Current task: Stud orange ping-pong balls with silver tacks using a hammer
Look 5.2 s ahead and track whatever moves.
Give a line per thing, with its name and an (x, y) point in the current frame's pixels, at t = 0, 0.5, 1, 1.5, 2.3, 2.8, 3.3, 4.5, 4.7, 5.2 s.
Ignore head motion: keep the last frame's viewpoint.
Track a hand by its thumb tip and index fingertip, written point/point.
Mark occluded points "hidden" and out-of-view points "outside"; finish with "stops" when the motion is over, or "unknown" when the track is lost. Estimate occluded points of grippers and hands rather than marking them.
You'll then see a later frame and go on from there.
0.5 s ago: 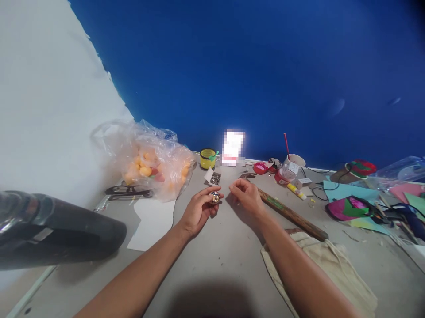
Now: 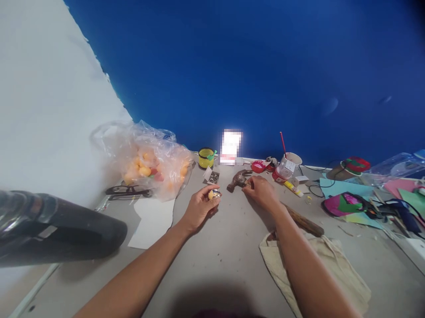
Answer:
wooden-handled claw hammer: (274, 201) (250, 185) (250, 189) (249, 185) (251, 190) (250, 186) (252, 190) (272, 202) stops
left hand: (223, 198)/(220, 188) (220, 200)/(219, 195) (217, 198)/(216, 188) (217, 197)/(216, 189) (218, 200)/(216, 189) (217, 198)/(214, 186) (218, 200)/(218, 187) (211, 194)/(222, 190) (211, 192)/(223, 194) (215, 192)/(219, 202)
right hand: (246, 188)/(249, 187) (237, 183)/(238, 184) (235, 184)/(235, 189) (240, 183)/(238, 186) (236, 187)/(235, 190) (238, 184)/(237, 187) (237, 185)/(237, 189) (246, 182)/(247, 180) (242, 178)/(240, 179) (218, 195)/(214, 194)

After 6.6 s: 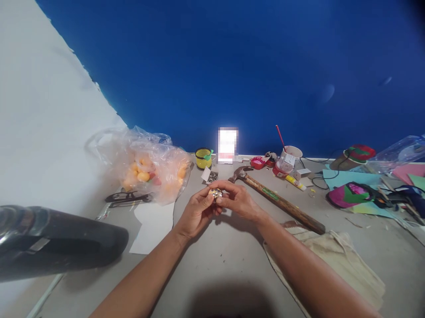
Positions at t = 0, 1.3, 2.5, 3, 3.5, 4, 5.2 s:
wooden-handled claw hammer: (273, 198) (271, 192) (250, 184) (248, 183) (251, 185) (249, 185) (255, 181)
tack-studded orange ping-pong ball: (216, 194) (205, 193) (207, 201) (208, 202) (209, 205) (209, 205) (209, 201)
left hand: (216, 195)/(222, 191) (203, 183)/(212, 187) (203, 183)/(215, 205) (204, 183)/(213, 205) (208, 185)/(213, 208) (207, 184)/(213, 209) (207, 184)/(216, 201)
right hand: (217, 200)/(211, 189) (247, 182)/(249, 176) (237, 186)/(242, 191) (237, 187)/(242, 191) (237, 187)/(241, 190) (236, 188)/(242, 193) (241, 182)/(247, 186)

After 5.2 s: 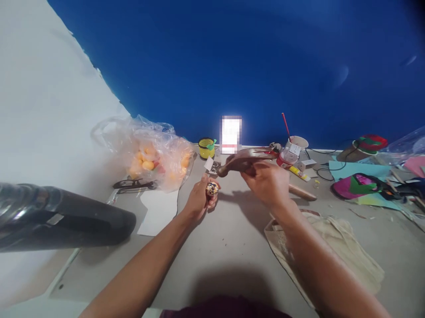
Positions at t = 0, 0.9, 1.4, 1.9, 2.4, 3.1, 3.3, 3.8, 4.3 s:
wooden-handled claw hammer: (258, 170) (256, 182) (257, 171) (264, 172) (249, 174) (243, 182) (245, 179) (281, 189) (278, 185)
left hand: (209, 173)/(219, 190) (210, 172)/(217, 190) (210, 173)/(219, 185) (206, 174)/(214, 181) (200, 175)/(208, 183) (204, 176)/(210, 177) (202, 176)/(210, 178) (219, 184)/(217, 176) (229, 193)/(228, 179)
right hand: (243, 171)/(249, 176) (237, 178)/(240, 182) (242, 173)/(246, 177) (248, 168)/(253, 171) (240, 175)/(245, 182) (231, 174)/(235, 179) (234, 172)/(236, 178) (248, 174)/(251, 174) (244, 174)/(249, 173)

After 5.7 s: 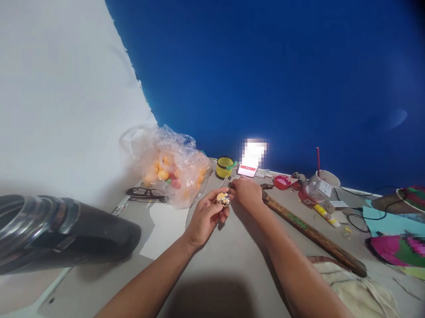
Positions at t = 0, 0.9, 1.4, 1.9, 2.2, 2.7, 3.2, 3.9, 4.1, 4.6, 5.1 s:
tack-studded orange ping-pong ball: (222, 200) (223, 201) (225, 205) (237, 212) (239, 215) (240, 214) (240, 216) stops
left hand: (225, 206)/(228, 191) (222, 203)/(229, 192) (233, 211)/(232, 198) (243, 219)/(241, 204) (245, 223)/(239, 206) (242, 221)/(243, 208) (244, 223)/(245, 211) (245, 225)/(243, 214) stops
right hand: (231, 188)/(233, 190) (232, 185)/(233, 187) (236, 182)/(236, 189) (251, 215)/(249, 214) (252, 219)/(251, 216) (250, 220)/(248, 220) (247, 220)/(248, 220) stops

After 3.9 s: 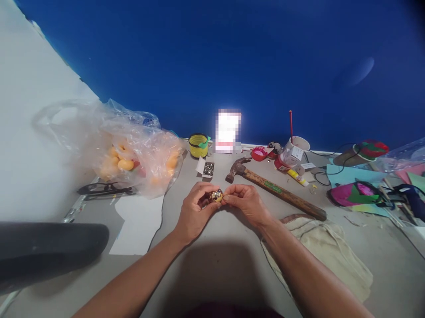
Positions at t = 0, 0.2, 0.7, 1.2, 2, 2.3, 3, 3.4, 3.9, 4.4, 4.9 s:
left hand: (222, 202)/(220, 191) (223, 202)/(220, 193) (223, 202)/(219, 193) (222, 201)/(219, 194) (214, 199)/(221, 196) (216, 199)/(220, 196) (216, 201)/(220, 198) (227, 207)/(217, 195) (224, 202)/(220, 188) (213, 190)/(214, 186) (212, 190)/(215, 191)

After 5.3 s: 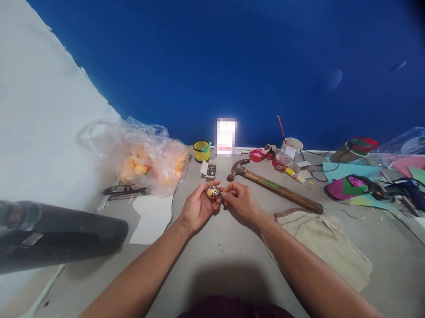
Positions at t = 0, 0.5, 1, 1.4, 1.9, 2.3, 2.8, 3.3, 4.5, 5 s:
wooden-handled claw hammer: (271, 185) (271, 185) (271, 187) (259, 178) (250, 181) stops
tack-studded orange ping-pong ball: (213, 193) (213, 191) (209, 188) (207, 190) (209, 190) (207, 191) (208, 190) (205, 190) stops
left hand: (207, 181)/(218, 183) (213, 188)/(217, 182) (218, 193)/(216, 182) (214, 194)/(213, 184) (217, 195)/(216, 186) (217, 195)/(214, 186) stops
right hand: (222, 195)/(225, 197) (222, 196)/(225, 198) (248, 179)/(252, 175) (245, 174)/(248, 175) (239, 180)/(238, 179) (237, 180)/(237, 180) (239, 181)/(237, 180) (237, 182)/(236, 183) (238, 181)/(240, 185) (237, 182)/(236, 182)

